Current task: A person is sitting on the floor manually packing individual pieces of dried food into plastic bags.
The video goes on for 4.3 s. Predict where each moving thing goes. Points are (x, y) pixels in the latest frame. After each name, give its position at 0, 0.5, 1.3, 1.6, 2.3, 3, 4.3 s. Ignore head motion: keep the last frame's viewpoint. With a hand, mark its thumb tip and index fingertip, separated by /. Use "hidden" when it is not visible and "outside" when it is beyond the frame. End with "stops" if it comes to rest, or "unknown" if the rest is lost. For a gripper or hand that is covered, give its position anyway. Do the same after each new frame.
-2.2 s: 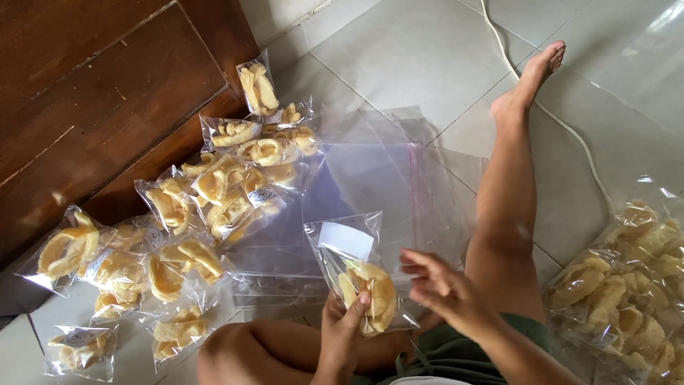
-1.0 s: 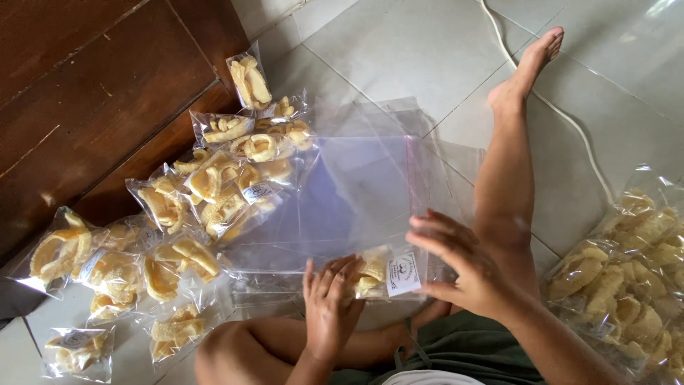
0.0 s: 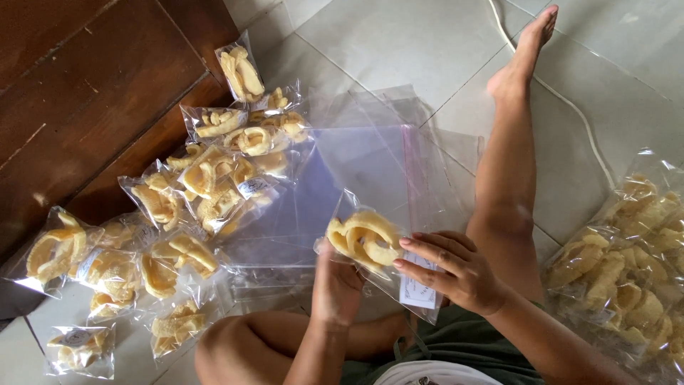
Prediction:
small labeled packet of yellow crackers: (383, 251) (361, 242) (380, 250) (451, 198) (470, 195) (396, 227) (374, 158)
large clear plastic bag: (333, 201) (333, 201) (333, 201) (333, 201) (375, 204) (408, 199) (374, 188)
left hand: (318, 248)/(345, 222) (326, 247)/(310, 215) (359, 246)/(357, 241) (371, 255)/(357, 235) (346, 217)/(338, 220) (386, 208)/(382, 211) (377, 218)/(370, 218)
right hand: (404, 269)/(396, 261) (429, 231)/(418, 209) (409, 281)/(391, 269) (473, 222)/(478, 203) (485, 230)/(496, 210) (412, 263)/(407, 233) (376, 193)/(391, 158)

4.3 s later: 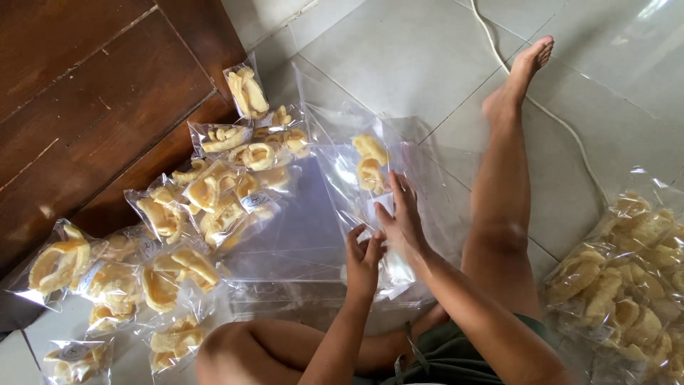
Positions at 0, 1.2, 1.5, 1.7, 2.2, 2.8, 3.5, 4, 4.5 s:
small labeled packet of yellow crackers: (372, 173) (363, 185) (361, 184) (370, 181) (373, 178) (379, 173) (385, 170) (367, 191) (367, 188)
large clear plastic bag: (369, 203) (373, 248) (373, 242) (379, 237) (383, 238) (381, 231) (376, 228) (369, 241) (380, 241)
left hand: (375, 231)/(368, 232) (345, 308)/(359, 308) (365, 318)/(376, 317) (374, 338)/(380, 340) (305, 253)/(314, 249) (306, 255)/(313, 245) (300, 253)/(296, 242) (284, 249)/(280, 234) (283, 253)/(277, 241)
right hand: (374, 207)/(389, 173) (378, 198)/(369, 183) (367, 213)/(357, 196) (375, 203)/(364, 187) (373, 203)/(365, 186) (355, 203)/(352, 187) (412, 280)/(400, 254) (386, 251)/(381, 229) (394, 236)/(385, 218)

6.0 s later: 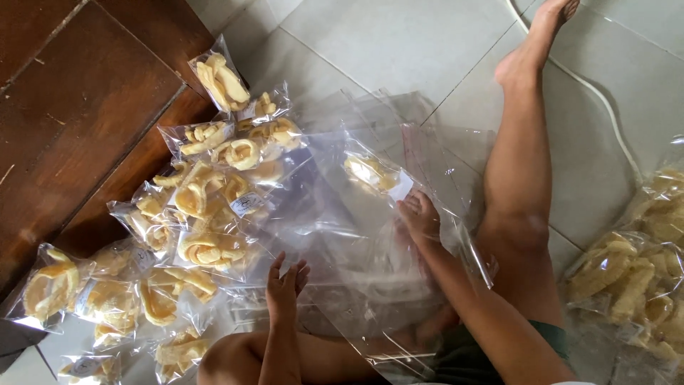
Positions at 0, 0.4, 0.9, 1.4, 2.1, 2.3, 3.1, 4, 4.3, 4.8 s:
small labeled packet of yellow crackers: (375, 175) (373, 177) (373, 178) (370, 170) (373, 172) (384, 158) (390, 186) stops
small labeled packet of curled yellow crackers: (215, 251) (215, 251) (215, 251) (215, 251) (215, 251) (215, 251) (215, 251) (199, 251) (289, 309) (376, 336)
left hand: (292, 267)/(284, 255) (290, 267)/(280, 252) (294, 267)/(283, 252) (287, 275)/(276, 258) (270, 269)/(259, 251) (261, 257)/(250, 235) (266, 256)/(257, 253) (233, 250)/(215, 244) (285, 350)/(284, 322) (321, 377)/(324, 280)
right hand: (400, 204)/(408, 192) (401, 205)/(410, 195) (394, 226)/(396, 219) (368, 200)/(359, 178) (386, 205)/(375, 185) (400, 203)/(393, 183) (399, 251)/(389, 234) (452, 345)/(441, 320) (403, 299)/(389, 270) (421, 281)/(413, 268)

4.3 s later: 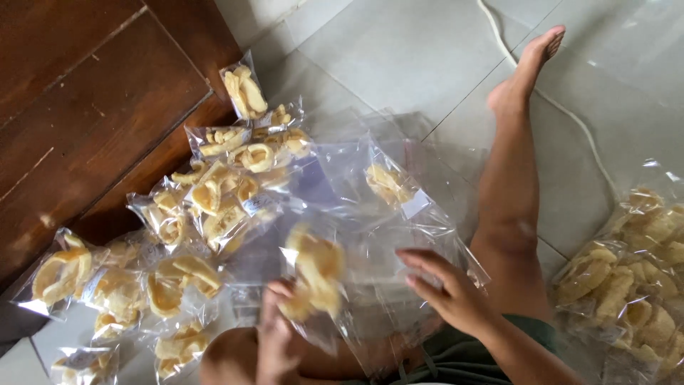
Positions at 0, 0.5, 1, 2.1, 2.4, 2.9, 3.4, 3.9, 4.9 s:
small labeled packet of yellow crackers: (394, 189) (394, 189) (394, 189) (394, 189) (394, 189) (394, 189) (388, 185) (385, 177) (390, 175)
small labeled packet of curled yellow crackers: (313, 276) (393, 302) (391, 302) (405, 321) (402, 341) (411, 348) (340, 299) (341, 272) (376, 276)
large clear plastic bag: (385, 253) (385, 253) (385, 253) (385, 253) (385, 253) (385, 253) (374, 242) (374, 227) (385, 233)
left hand: (300, 324)/(299, 298) (342, 337)/(339, 260) (363, 310)/(342, 263) (377, 325)/(367, 289) (358, 325)/(369, 301) (352, 310)/(373, 317) (297, 291)/(308, 281) (303, 261)/(316, 258) (352, 298)/(332, 250)
right hand: (412, 280)/(399, 255) (430, 262)/(423, 251) (434, 258)/(418, 248) (440, 285)/(421, 275) (434, 308)/(422, 296) (476, 331)/(442, 308) (396, 197)/(416, 165) (397, 179)/(407, 162) (416, 270)/(409, 251)

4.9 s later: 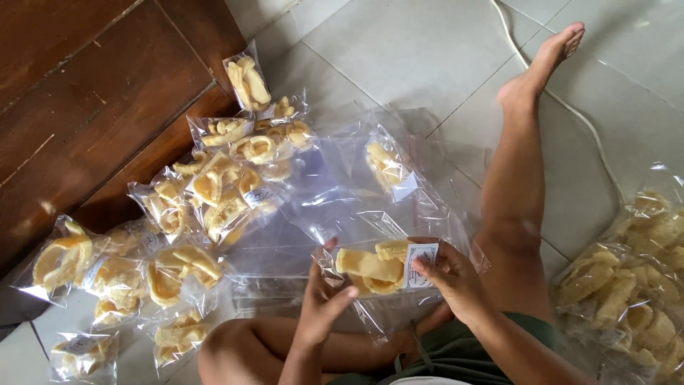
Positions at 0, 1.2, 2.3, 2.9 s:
small labeled packet of curled yellow crackers: (379, 267) (423, 330) (580, 328) (578, 338)
left hand: (354, 289)/(335, 242) (397, 344)/(398, 300) (444, 309)/(451, 288) (459, 293)/(452, 278)
right hand: (419, 264)/(412, 246) (423, 344)/(411, 301) (599, 36)/(590, 36) (601, 40)/(590, 39)

